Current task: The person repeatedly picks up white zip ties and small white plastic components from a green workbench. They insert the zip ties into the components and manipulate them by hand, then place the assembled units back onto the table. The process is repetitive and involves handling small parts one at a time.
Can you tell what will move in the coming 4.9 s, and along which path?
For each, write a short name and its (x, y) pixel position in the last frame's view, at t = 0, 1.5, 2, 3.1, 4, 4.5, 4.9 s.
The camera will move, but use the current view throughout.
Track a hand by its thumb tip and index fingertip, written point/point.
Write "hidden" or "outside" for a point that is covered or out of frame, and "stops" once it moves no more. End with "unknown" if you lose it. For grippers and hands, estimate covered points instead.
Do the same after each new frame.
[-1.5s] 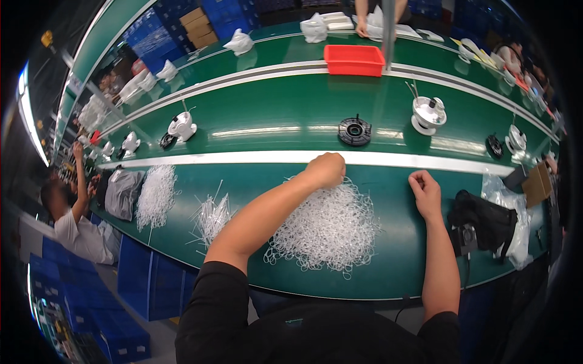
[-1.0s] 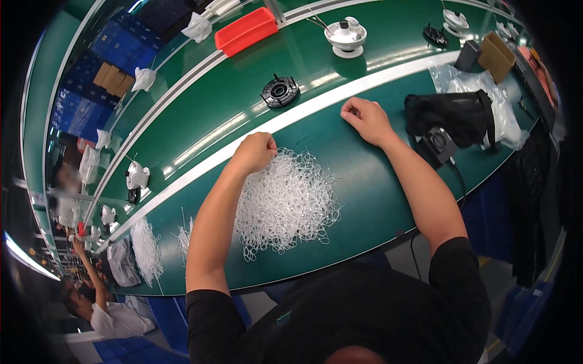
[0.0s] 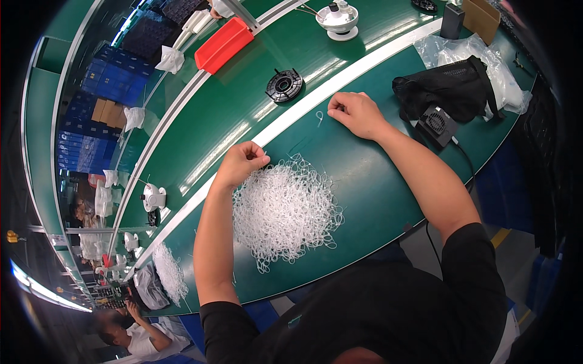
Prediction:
white round camera housing: (154, 197) (168, 181) (275, 115) (343, 128) (349, 129) stops
thin white loop tie: (269, 158) hidden hidden (315, 94) (324, 97) (327, 99) (325, 108)
left hand: (268, 160)/(262, 160) (161, 193)/(165, 191) (259, 135)/(265, 133) (310, 89)/(309, 83) (326, 103)/(323, 100) (323, 106)/(323, 102) (312, 117)/(320, 111)
right hand: (333, 113)/(337, 112) (325, 131)/(322, 128) (319, 107)/(316, 94) (338, 94)/(334, 96) (333, 98)/(328, 94) (335, 94)/(332, 94) (336, 94)/(335, 96)

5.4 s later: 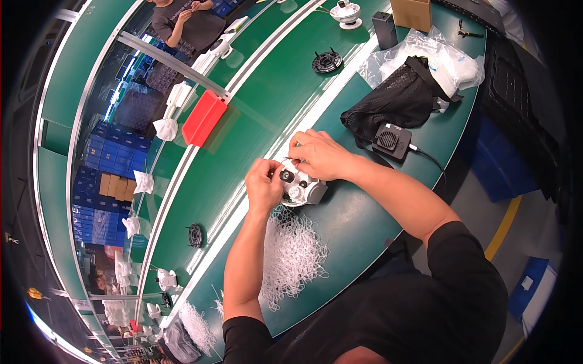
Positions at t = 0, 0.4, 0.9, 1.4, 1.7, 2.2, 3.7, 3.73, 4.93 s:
white round camera housing: (301, 182) (297, 183) (232, 152) (228, 141) stops
white round camera housing: (167, 278) (167, 278) (167, 278) (167, 278) (167, 278) (167, 278) (171, 246) (171, 244) (300, 185)
thin white loop tie: hidden hidden hidden (290, 210) (291, 207) (271, 185) hidden hidden hidden
left hand: (282, 169)/(279, 168) (278, 177)/(274, 175) (225, 164)/(232, 162) (285, 207)/(283, 203) (288, 206)/(287, 201) (269, 187)/(267, 184) (179, 253)/(182, 249) (180, 250)/(183, 246) (291, 191)/(294, 192)
right hand: (299, 167)/(299, 162) (296, 135)/(299, 133) (296, 150)/(301, 150) (300, 157)/(303, 155) (300, 158)/(304, 156) (302, 159)/(304, 158) (302, 158)/(297, 147) (300, 162)/(293, 149) (295, 151)/(289, 147)

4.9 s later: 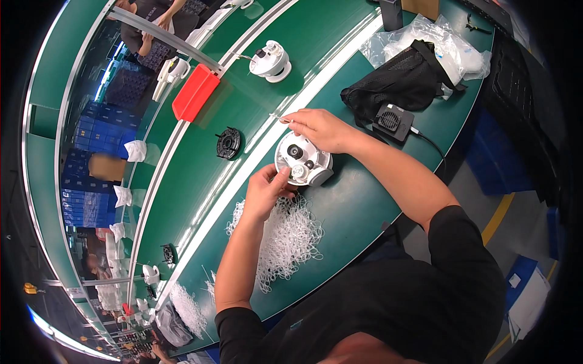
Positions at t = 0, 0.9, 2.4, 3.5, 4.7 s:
white round camera housing: (303, 159) (305, 159) (300, 164) (255, 134) (214, 118)
left hand: (285, 167)/(288, 169) (265, 137)/(263, 133) (276, 154)/(279, 150) (236, 146)/(245, 147) (273, 186)/(271, 181)
right hand: (291, 125)/(285, 122) (289, 138)/(287, 136) (289, 140)/(290, 139) (296, 113)/(299, 111) (295, 133)/(296, 130)

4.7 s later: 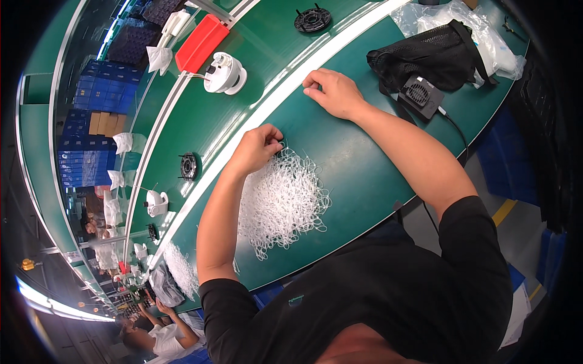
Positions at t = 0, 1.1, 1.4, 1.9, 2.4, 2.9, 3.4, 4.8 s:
white round camera housing: (157, 203) (157, 203) (157, 196) (144, 183) (286, 108) (316, 115) (314, 115) (313, 120)
thin white loop tie: (283, 144) hidden hidden hidden hidden hidden (264, 97) (296, 87)
left hand: (279, 146)/(277, 140) (152, 214)/(158, 213) (156, 204)/(167, 204) (160, 184)/(161, 179) (270, 125)/(276, 116) (293, 130)/(297, 124) (256, 99)/(259, 95) (296, 90)/(295, 89)
right hand: (309, 91)/(310, 87) (317, 92)/(317, 86) (316, 92)/(316, 88) (306, 86)/(304, 81) (304, 83)/(299, 74) (311, 73)/(307, 74) (309, 82)/(303, 79) (304, 83)/(300, 81)

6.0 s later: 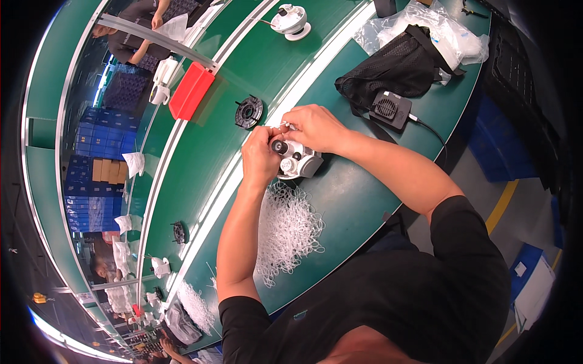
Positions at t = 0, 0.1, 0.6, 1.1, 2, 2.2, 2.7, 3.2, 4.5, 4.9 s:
white round camera housing: (295, 156) (295, 156) (298, 156) (292, 148) (207, 137) (253, 66) stops
thin white loop tie: hidden hidden hidden hidden hidden hidden (270, 186) (259, 174) hidden hidden
left hand: (280, 137)/(277, 135) (280, 136)/(276, 135) (277, 138)/(274, 134) (269, 138)/(262, 133) (199, 149)/(206, 150) (238, 158)/(236, 158) (267, 188)/(264, 185) (256, 169)/(255, 168) (242, 194)/(244, 188) (161, 249)/(169, 249)
right hand: (289, 135)/(289, 127) (289, 135)/(288, 127) (301, 138)/(303, 132) (286, 103)/(288, 90) (289, 120)/(293, 117) (291, 123)/(293, 119) (291, 125)/(293, 121) (282, 132)/(284, 128) (290, 144)/(290, 141) (290, 144)/(291, 141)

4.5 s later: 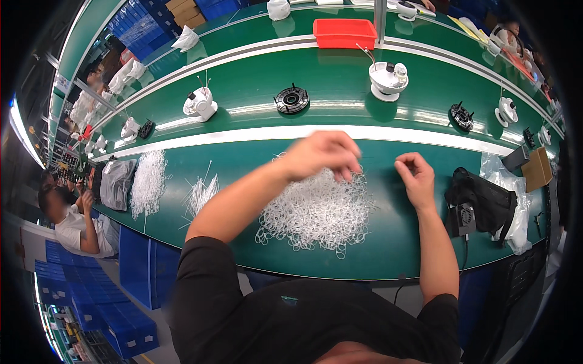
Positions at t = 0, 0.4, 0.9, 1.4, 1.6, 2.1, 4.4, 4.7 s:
white round camera housing: (200, 105) (200, 105) (245, 87) (428, 174) (438, 186) (442, 185) (417, 180) (409, 150)
left hand: (347, 156)/(351, 153) (177, 106)/(181, 114) (228, 100)/(232, 100) (376, 153)/(374, 156) (384, 160)/(379, 164) (397, 132)/(399, 124) (384, 153)/(378, 148) (366, 128)/(366, 133)
right hand: (397, 163)/(398, 161) (392, 161)/(393, 160) (396, 154)/(396, 144) (421, 144)/(416, 139) (424, 143)/(420, 141) (415, 149)/(411, 146) (434, 142)/(422, 139) (428, 143)/(417, 146)

